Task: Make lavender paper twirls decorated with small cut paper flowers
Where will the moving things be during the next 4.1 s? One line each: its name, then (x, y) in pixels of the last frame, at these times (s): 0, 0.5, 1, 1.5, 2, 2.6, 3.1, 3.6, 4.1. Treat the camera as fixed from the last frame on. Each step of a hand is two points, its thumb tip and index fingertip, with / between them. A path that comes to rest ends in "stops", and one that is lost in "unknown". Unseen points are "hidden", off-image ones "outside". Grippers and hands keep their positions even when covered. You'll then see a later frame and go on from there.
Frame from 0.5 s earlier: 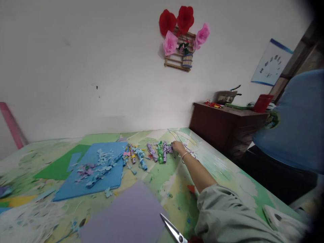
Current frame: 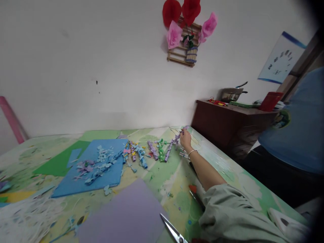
lavender paper twirl: (169, 150) (172, 146) (173, 139) (165, 122) (172, 139) (169, 143) (178, 150) stops
lavender paper twirl: (180, 134) (183, 125) (187, 113) (195, 121) (190, 143) (178, 145) (182, 147) stops
right hand: (179, 132)/(181, 130) (182, 129)/(180, 123) (188, 121)/(183, 114) (195, 121)/(194, 116) (187, 138)/(189, 136) (171, 146)/(172, 142) (153, 156)/(155, 151) (148, 156)/(151, 153) unknown

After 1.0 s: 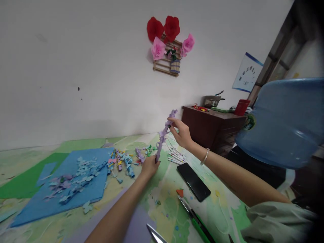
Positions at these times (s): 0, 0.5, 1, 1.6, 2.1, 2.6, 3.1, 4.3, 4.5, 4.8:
lavender paper twirl: (160, 144) (152, 128) (160, 145) (157, 149) (166, 155) stops
lavender paper twirl: (171, 119) (179, 126) (177, 147) (165, 150) (170, 152) stops
short blue paper twirl: (128, 165) (128, 165) (128, 165) (128, 165) (128, 165) (128, 165) hidden (124, 152) stops
paper twirl with yellow flowers: (119, 161) (119, 161) (119, 161) (119, 161) (119, 161) (119, 161) (119, 161) (131, 152) stops
blue twirl with pink flowers: (111, 163) (111, 163) (111, 163) (111, 163) (111, 163) (114, 158) (113, 160) (121, 158) stops
long blue paper twirl: (84, 182) (84, 182) (84, 182) (84, 182) (84, 182) (84, 182) (84, 182) (84, 182) (100, 166) (96, 170)
left hand: (159, 161)/(156, 157) (146, 143)/(143, 142) (162, 158)/(159, 155) (159, 158)/(155, 155) (113, 171)/(108, 170) (116, 165)/(112, 163) (114, 164)/(110, 163) (120, 161)/(117, 159) (101, 168)/(98, 166) (88, 180)/(85, 177)
right hand: (172, 126)/(167, 120) (179, 126)/(179, 121) (174, 142)/(176, 140) (159, 151)/(160, 147) (141, 163)/(143, 158) (135, 164)/(139, 160) unknown

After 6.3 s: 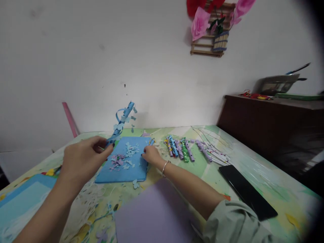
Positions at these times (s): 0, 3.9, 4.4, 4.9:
long blue paper twirl: (122, 124) (159, 147) stops
blue sheet with cut paper flowers: (126, 159) hidden hidden (53, 206)

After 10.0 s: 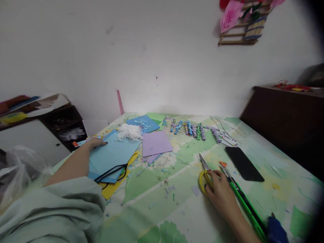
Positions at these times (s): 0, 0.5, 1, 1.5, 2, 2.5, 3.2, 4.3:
large lavender paper sheet: hidden hidden (80, 139) (122, 97) (173, 176) (169, 179) (169, 184) (170, 175)
right hand: (209, 185)/(207, 174) (209, 184)/(207, 174) (210, 184)/(206, 174) (217, 185)/(210, 173) (214, 188)/(207, 167) (203, 195)/(186, 183) (197, 199)/(184, 187) (186, 199)/(182, 202)

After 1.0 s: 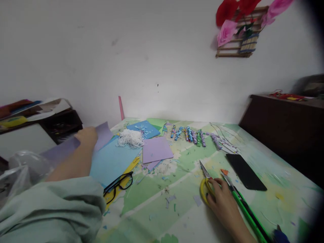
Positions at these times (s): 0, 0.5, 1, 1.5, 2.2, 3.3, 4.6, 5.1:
large lavender paper sheet: (81, 144) (125, 104) (174, 184) (169, 188) (170, 193) (171, 183) (169, 178) (170, 177)
left hand: (110, 129)/(107, 126) (122, 90)/(118, 88) (160, 166)/(157, 164) (154, 169)/(153, 168) (164, 191)/(160, 167) (163, 213)/(163, 214) (155, 192)/(146, 197) (156, 190)/(147, 195)
right hand: (212, 193)/(208, 182) (219, 195)/(211, 182) (217, 197)/(208, 174) (205, 205)/(187, 191) (199, 209)/(186, 196) (188, 210)/(183, 213) (194, 194)/(192, 194) (195, 194)/(193, 196)

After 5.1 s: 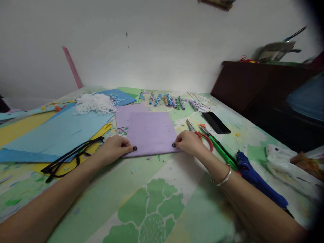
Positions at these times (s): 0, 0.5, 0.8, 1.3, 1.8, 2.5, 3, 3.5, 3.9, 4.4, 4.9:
left hand: (136, 147)/(126, 154) (149, 155)/(154, 149) (149, 152)/(153, 146) (153, 153)/(147, 151) (152, 153)/(145, 153) (153, 158)/(142, 157) (139, 147)/(128, 151) (141, 144)/(131, 145) (140, 143)/(132, 145) (140, 144)/(133, 145) (136, 148)/(130, 149)
right hand: (177, 145)/(176, 147) (176, 144)/(174, 142) (168, 148)/(166, 143) (157, 155)/(162, 148) (157, 154)/(163, 149) (160, 153)/(166, 155) (171, 146)/(178, 146) (173, 145)/(177, 143) (173, 144)/(177, 142) (173, 145)/(177, 142) (177, 148)/(178, 146)

